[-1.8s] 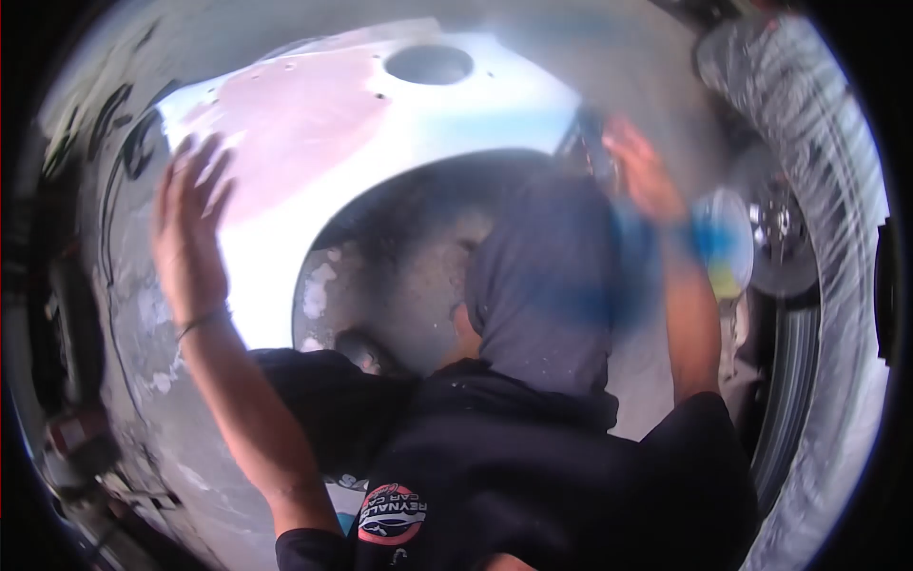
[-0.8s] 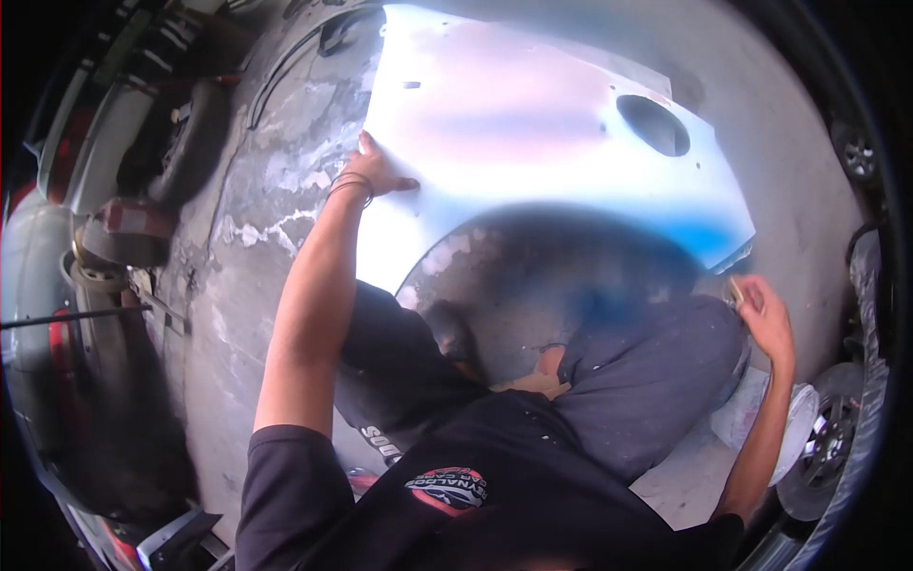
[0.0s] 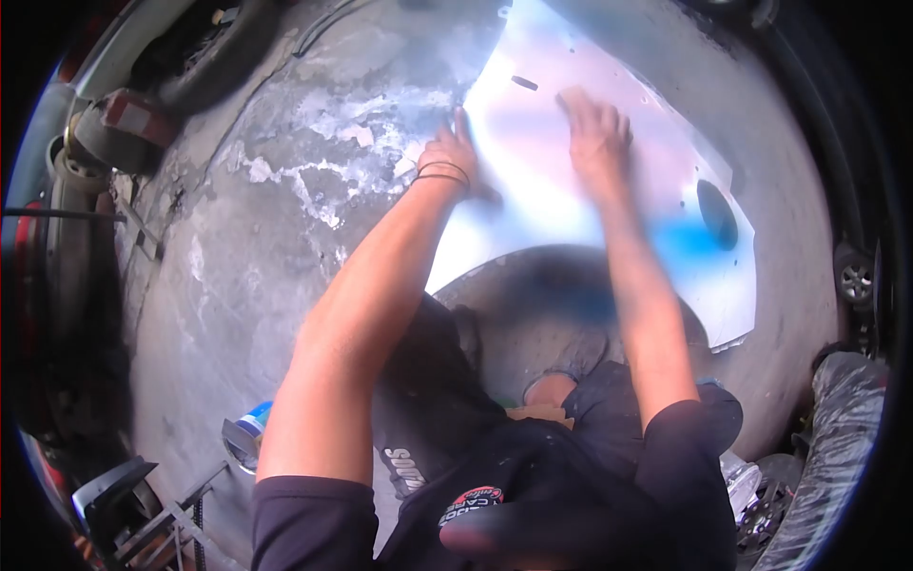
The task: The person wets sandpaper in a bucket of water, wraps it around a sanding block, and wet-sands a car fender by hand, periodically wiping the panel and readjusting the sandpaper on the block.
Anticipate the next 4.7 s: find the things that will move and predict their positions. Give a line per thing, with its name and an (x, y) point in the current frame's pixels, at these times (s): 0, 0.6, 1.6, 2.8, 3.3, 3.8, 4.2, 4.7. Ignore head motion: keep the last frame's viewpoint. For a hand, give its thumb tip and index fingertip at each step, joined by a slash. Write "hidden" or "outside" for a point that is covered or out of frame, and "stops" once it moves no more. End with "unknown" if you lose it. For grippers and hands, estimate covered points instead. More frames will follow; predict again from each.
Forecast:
sanding block wrapped in sandpaper: (573, 104) (506, 147) (625, 210) (641, 205) (639, 147) (614, 128) (680, 189) (667, 169)
right hand: (576, 125)/(577, 107) (522, 163)/(522, 134) (634, 227)/(627, 207) (656, 224)/(645, 204) (638, 169)/(643, 149) (606, 146)/(616, 125) (664, 201)/(684, 186) (652, 180)/(663, 165)

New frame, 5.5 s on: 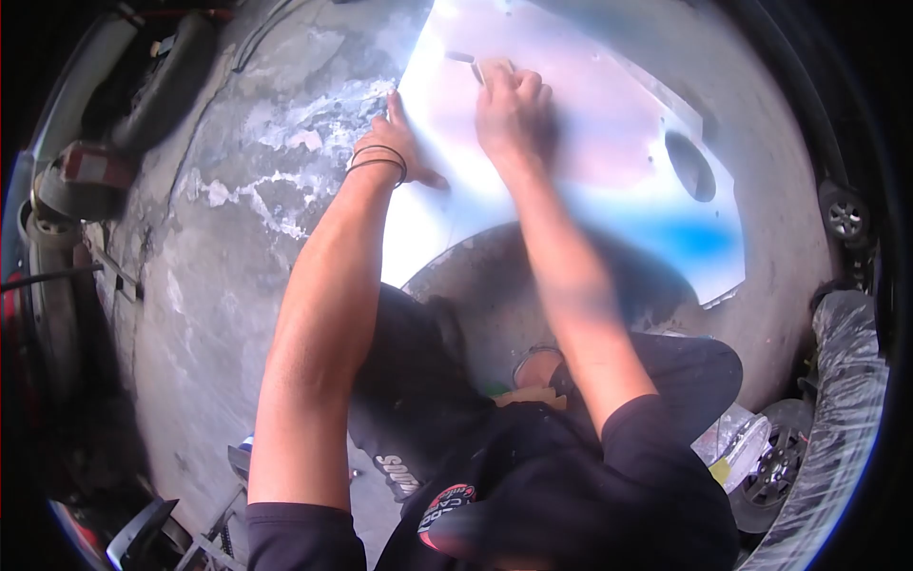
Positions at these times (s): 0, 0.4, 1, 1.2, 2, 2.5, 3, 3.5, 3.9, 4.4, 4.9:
sanding block wrapped in sandpaper: (492, 71) (501, 50) (481, 88) (483, 45) (431, 52) (417, 73) (408, 96) (418, 74) (419, 60) (435, 53) (428, 77)
left hand: (439, 191)/(385, 98) (440, 188)/(383, 94) (437, 186)/(384, 94) (437, 181)/(383, 89) (436, 183)/(383, 94) (409, 198)/(352, 134) (422, 209)/(365, 147) (423, 209)/(365, 146) (420, 206)/(366, 143) (422, 207)/(365, 145) (414, 194)/(360, 138)
right hand: (487, 92)/(496, 72) (502, 64)/(506, 45) (493, 101)/(488, 76) (489, 67)/(481, 38) (440, 72)/(437, 50) (419, 90)/(410, 65) (422, 107)/(415, 90) (428, 96)/(418, 68) (429, 80)/(422, 55) (438, 70)/(437, 48) (441, 97)/(432, 64)

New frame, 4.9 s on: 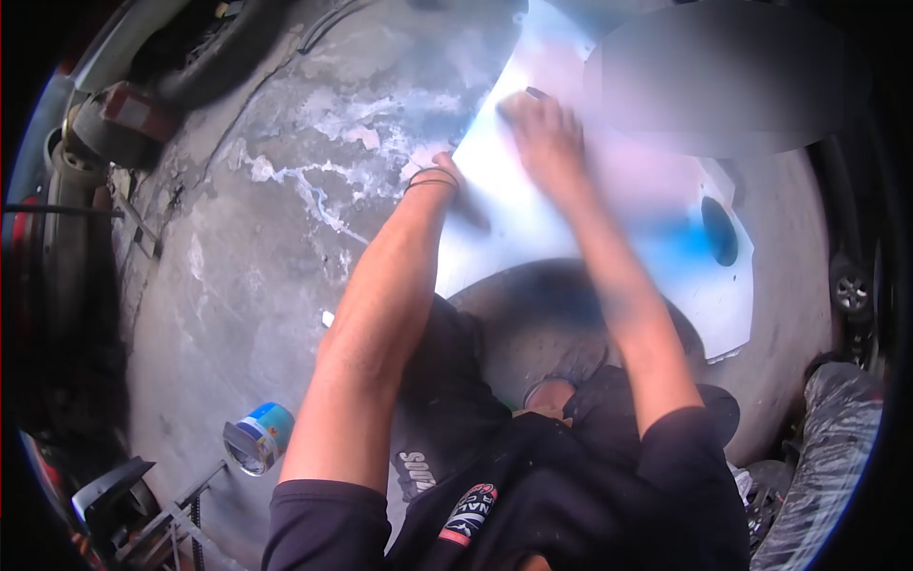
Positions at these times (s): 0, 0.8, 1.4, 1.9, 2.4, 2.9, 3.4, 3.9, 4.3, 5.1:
sanding block wrapped in sandpaper: (514, 110) (499, 163) (491, 176) (574, 155) (653, 167) (685, 215) (656, 221) (584, 155) (547, 136) (671, 251)
left hand: (471, 214)/(426, 148) (465, 239)/(444, 171) (460, 238)/(448, 159) (463, 228)/(448, 166) (462, 226)/(447, 174) (454, 230)/(436, 163) (452, 227)/(426, 151) (463, 230)/(432, 151) (470, 228)/(438, 155) (474, 236)/(435, 160)
right hand: (521, 131)/(519, 98) (520, 177)/(496, 162) (510, 196)/(498, 177) (576, 180)/(575, 154) (646, 184)/(656, 164) (673, 230)/(689, 214) (646, 246)/(667, 221) (587, 179)/(595, 157) (557, 153)/(564, 141) (664, 262)/(654, 241)

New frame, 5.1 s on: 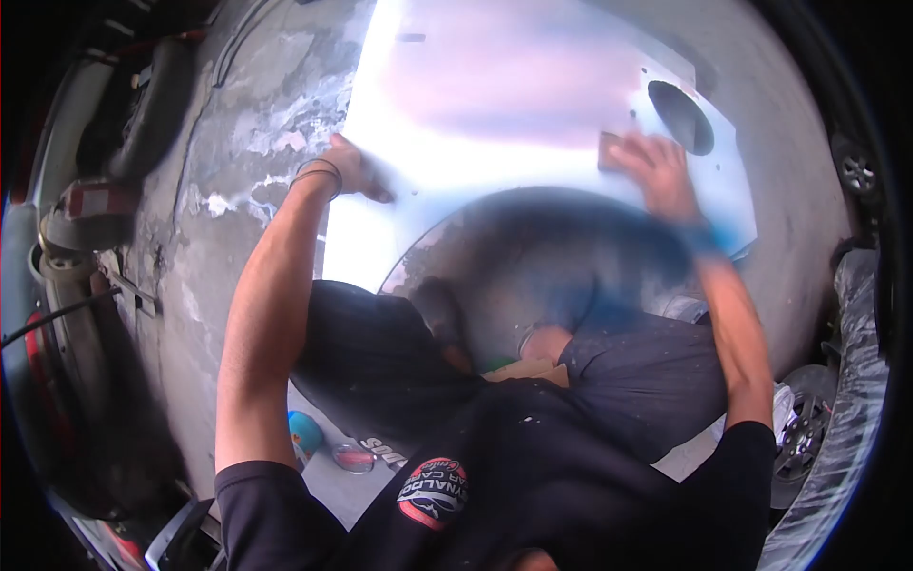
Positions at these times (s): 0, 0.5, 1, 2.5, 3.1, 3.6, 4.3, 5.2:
sanding block wrapped in sandpaper: (613, 151) (611, 152) (527, 143) (528, 105) (633, 106) (634, 91) (641, 89) (612, 55)
right hand: (609, 167)/(588, 145) (630, 164)/(607, 151) (562, 149)/(522, 139) (548, 126)/(532, 100) (627, 134)/(643, 110) (632, 106)/(640, 86) (650, 103)/(637, 80) (627, 77)/(613, 57)

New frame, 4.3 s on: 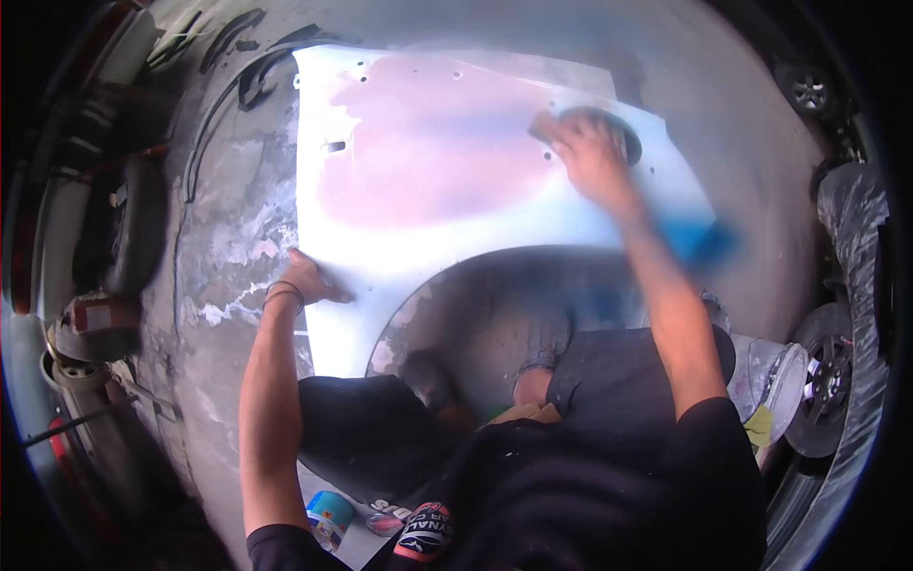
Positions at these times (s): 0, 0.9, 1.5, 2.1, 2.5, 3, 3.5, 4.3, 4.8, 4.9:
sanding block wrapped in sandpaper: (546, 128) (510, 106) (490, 110) (465, 115) (451, 109) (401, 148) (362, 171) (374, 211) (319, 195) (366, 183)
left hand: (344, 302)/(304, 249) (351, 300)/(299, 249) (350, 301)/(292, 250) (350, 302)/(298, 252) (350, 300)/(294, 251) (350, 298)/(301, 252) (351, 291)/(321, 258) (354, 289)/(308, 242) (351, 298)/(301, 254) (354, 283)/(312, 249)
right hand: (560, 140)/(540, 121) (530, 123)/(511, 107) (510, 123)/(501, 115) (482, 122)/(465, 120) (469, 115)/(450, 106) (424, 148)/(400, 139) (382, 170)/(360, 157) (399, 221)/(375, 198) (335, 212)/(324, 188) (376, 201)/(370, 182)

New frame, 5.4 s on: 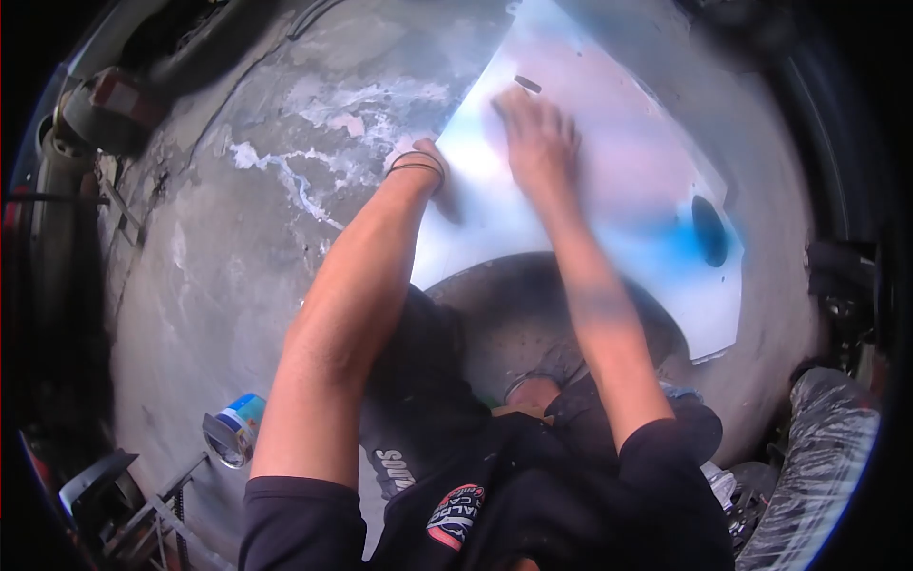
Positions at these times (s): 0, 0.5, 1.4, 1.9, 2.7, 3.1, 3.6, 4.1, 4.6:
sanding block wrapped in sandpaper: (511, 106) (497, 96) (504, 191) (479, 192) (517, 172) (492, 141) (481, 166) (491, 146) (773, 309)
left hand: (444, 179)/(419, 148) (443, 177)/(420, 147) (451, 214)/(419, 151) (434, 210)/(423, 159) (435, 204)/(424, 178) (436, 211)/(414, 149) (435, 212)/(415, 134) (437, 209)/(422, 135) (425, 197)/(424, 180)
right hand: (513, 131)/(513, 107) (490, 114)/(492, 85) (517, 209)/(503, 188) (500, 208)/(482, 187) (534, 183)/(523, 158) (501, 168)/(495, 145) (491, 193)/(487, 166) (483, 170)/(485, 141) (778, 316)/(790, 294)

